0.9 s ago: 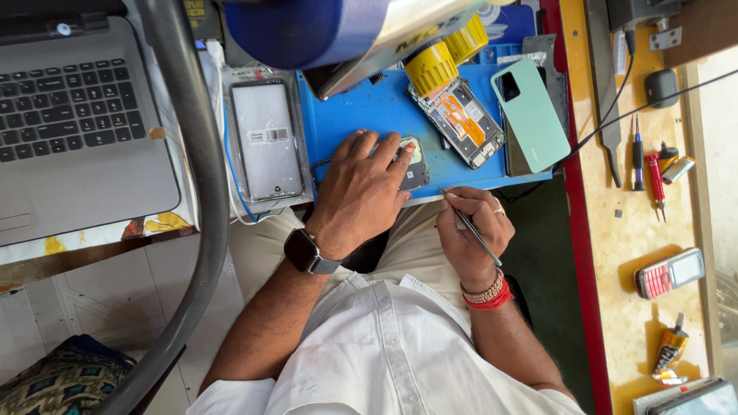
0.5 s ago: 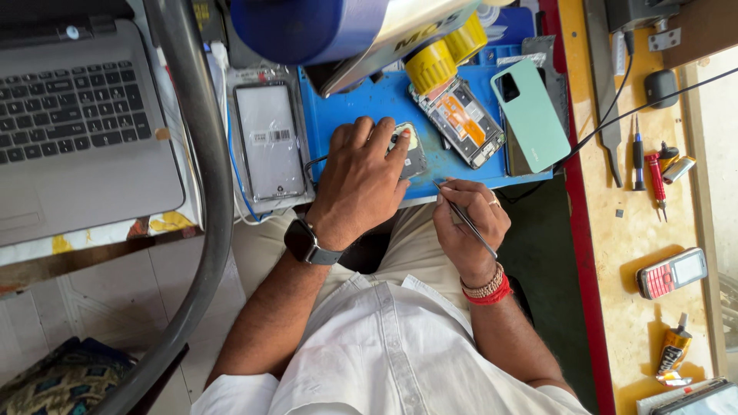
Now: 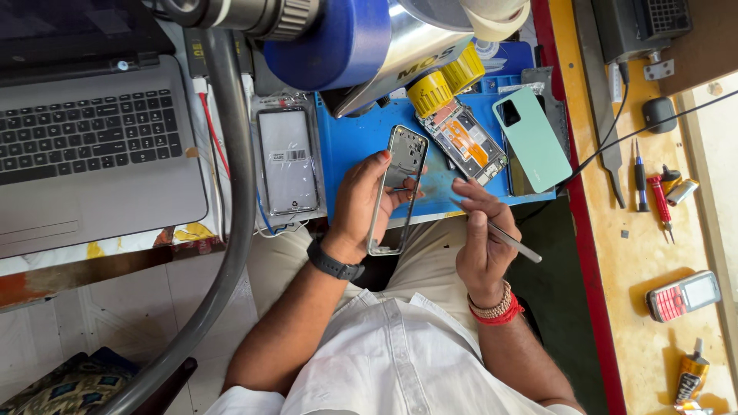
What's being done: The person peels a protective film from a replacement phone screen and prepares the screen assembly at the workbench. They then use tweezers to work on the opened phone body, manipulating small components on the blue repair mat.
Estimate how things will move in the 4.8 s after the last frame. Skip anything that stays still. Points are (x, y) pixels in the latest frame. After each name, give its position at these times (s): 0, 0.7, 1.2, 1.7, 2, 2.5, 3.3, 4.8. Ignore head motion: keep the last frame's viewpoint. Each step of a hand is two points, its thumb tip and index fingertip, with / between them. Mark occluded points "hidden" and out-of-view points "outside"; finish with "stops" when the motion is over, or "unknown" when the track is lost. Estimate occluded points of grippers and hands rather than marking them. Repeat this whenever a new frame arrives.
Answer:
phone midframe with camera cover: (398, 189) (396, 178) (381, 162) (384, 166) stops
metal tweezers: (502, 234) (481, 196) (475, 200) (469, 204) (468, 212) (463, 204) stops
left hand: (381, 152)/(407, 155) (404, 226)/(434, 184) (412, 217)/(400, 167) (417, 211)/(400, 142) (412, 186)/(394, 133) (413, 185)/(391, 128) (413, 185)/(370, 116) (415, 185)/(375, 106)
right hand: (477, 210)/(466, 206) (445, 192)/(442, 180) (467, 181)/(468, 184) (442, 197)/(446, 186) (443, 195)/(447, 190) (437, 189)/(443, 186) (433, 185)/(438, 182) (435, 184)/(440, 181)

